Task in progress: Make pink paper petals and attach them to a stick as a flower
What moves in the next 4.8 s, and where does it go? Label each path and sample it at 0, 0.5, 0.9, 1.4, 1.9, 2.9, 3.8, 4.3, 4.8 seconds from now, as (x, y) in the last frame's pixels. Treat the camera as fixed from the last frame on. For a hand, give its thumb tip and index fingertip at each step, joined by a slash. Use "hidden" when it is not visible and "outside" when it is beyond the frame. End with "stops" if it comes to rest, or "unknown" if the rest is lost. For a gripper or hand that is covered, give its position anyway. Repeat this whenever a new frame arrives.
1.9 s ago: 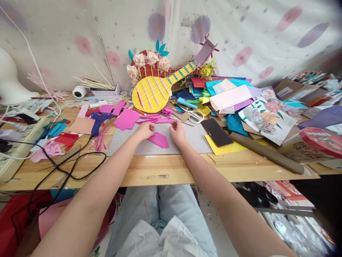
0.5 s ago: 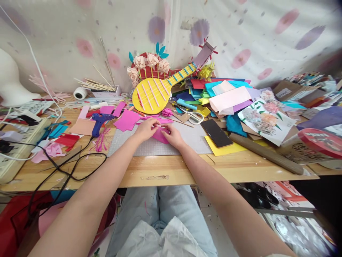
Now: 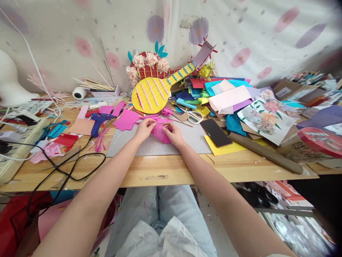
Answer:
left hand: (156, 124)/(156, 122) (158, 121)/(161, 125) (160, 128)/(160, 125) (160, 129)/(161, 126) (148, 129)/(153, 124) (149, 133)/(149, 129) (150, 133)/(147, 126) (150, 134)/(151, 134) (153, 134)/(152, 135)
right hand: (163, 128)/(163, 126) (165, 127)/(167, 124) (169, 128)/(166, 125) (163, 135)/(158, 130) (163, 135)/(159, 132) (161, 133)/(161, 130) stops

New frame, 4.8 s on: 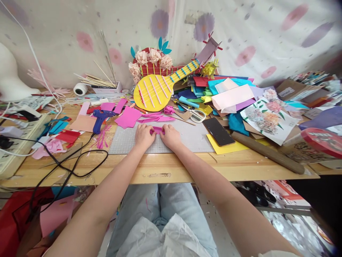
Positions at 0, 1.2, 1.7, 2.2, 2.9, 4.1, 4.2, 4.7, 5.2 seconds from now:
left hand: (155, 132)/(154, 132) (156, 128)/(152, 129) (153, 131)/(156, 131) (155, 134)/(156, 132) (155, 121)/(153, 120) (160, 125)/(158, 126) (160, 125)/(158, 126) (162, 127)/(159, 127) (157, 125)/(155, 126)
right hand: (161, 132)/(162, 130) (167, 131)/(163, 127) (164, 132)/(161, 129) (162, 130)/(162, 132) (162, 128)/(163, 122) (161, 129)/(163, 124) (161, 130)/(163, 125) (159, 131)/(162, 128) (159, 129)/(163, 132)

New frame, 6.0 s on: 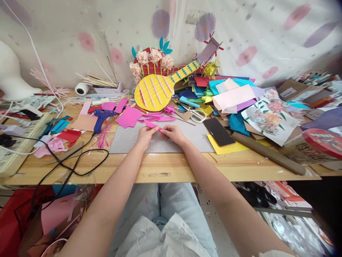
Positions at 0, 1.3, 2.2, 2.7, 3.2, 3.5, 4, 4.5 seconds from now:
pink paper piece folded into a pointed petal: (153, 126) (160, 132) (161, 132) (160, 132) (163, 131) (163, 130) (165, 127) (161, 127)
left hand: (159, 127)/(158, 126) (159, 131)/(160, 129) (157, 132)/(158, 134) (160, 131)/(161, 132) (155, 132)/(156, 133) (153, 131)/(154, 132) (151, 131)/(151, 131) (155, 128)/(153, 127)
right hand: (159, 130)/(161, 134) (164, 133)/(163, 133) (170, 130)/(168, 131) (164, 130)/(165, 132) (170, 127)/(171, 129) (172, 126)/(173, 128) (174, 125)/(175, 127) (169, 126)/(171, 126)

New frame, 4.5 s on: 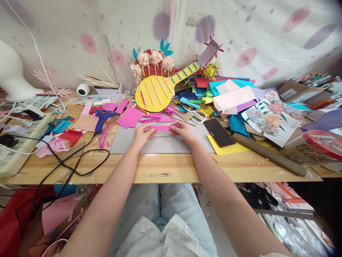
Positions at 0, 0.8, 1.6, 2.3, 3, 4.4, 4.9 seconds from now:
pink paper piece folded into a pointed petal: (162, 128) (160, 127) (157, 119) (165, 120) (167, 120) (170, 120) (173, 119)
pink rectangular paper piece: (130, 118) (130, 118) (130, 118) (130, 118) (130, 118) (132, 115) (160, 130)
left hand: (156, 129)/(153, 128) (153, 128)/(146, 124) (140, 121)/(133, 118) (152, 127)/(153, 122) (148, 126)/(151, 122) (130, 115)/(131, 114) (155, 134)/(157, 135)
right hand: (170, 127)/(172, 127) (172, 124)/(174, 124) (175, 124)/(176, 124) (170, 125)/(167, 124) (172, 127)/(168, 126) (174, 126)/(172, 120) (170, 133)/(167, 133)

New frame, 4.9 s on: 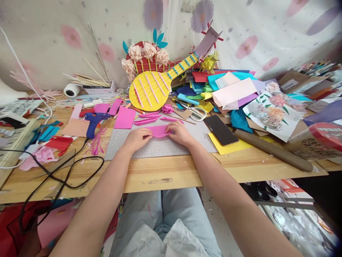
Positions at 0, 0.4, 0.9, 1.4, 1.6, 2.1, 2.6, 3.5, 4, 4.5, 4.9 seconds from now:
left hand: (152, 136)/(154, 136) (148, 131)/(146, 127) (147, 131)/(142, 122) (147, 132)/(141, 122) (147, 132)/(144, 125) (152, 133)/(147, 132) (154, 135)/(147, 131) (154, 135)/(146, 132) (154, 135)/(150, 132) (152, 136)/(147, 129) (142, 136)/(147, 129)
right hand: (169, 134)/(165, 134) (167, 129)/(167, 131) (167, 128)/(168, 123) (166, 128)/(167, 125) (166, 129)/(168, 125) (165, 128)/(167, 127) (162, 132)/(163, 122) (167, 132)/(166, 122) (161, 131)/(159, 130) stops

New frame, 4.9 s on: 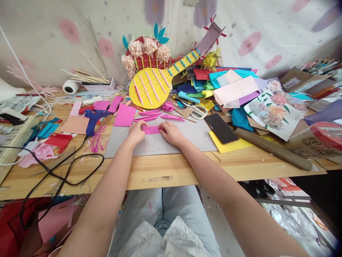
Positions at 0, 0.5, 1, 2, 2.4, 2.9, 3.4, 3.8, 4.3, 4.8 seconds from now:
pink rectangular paper piece: (152, 130) (153, 130) (153, 130) (154, 125) (155, 123) stops
left hand: (142, 134)/(147, 127) (145, 131)/(145, 124) (145, 131)/(146, 124) (150, 130)/(147, 120) (150, 132)/(151, 128) (150, 134)/(150, 132) (150, 134)/(150, 133) (152, 132)/(151, 132) stops

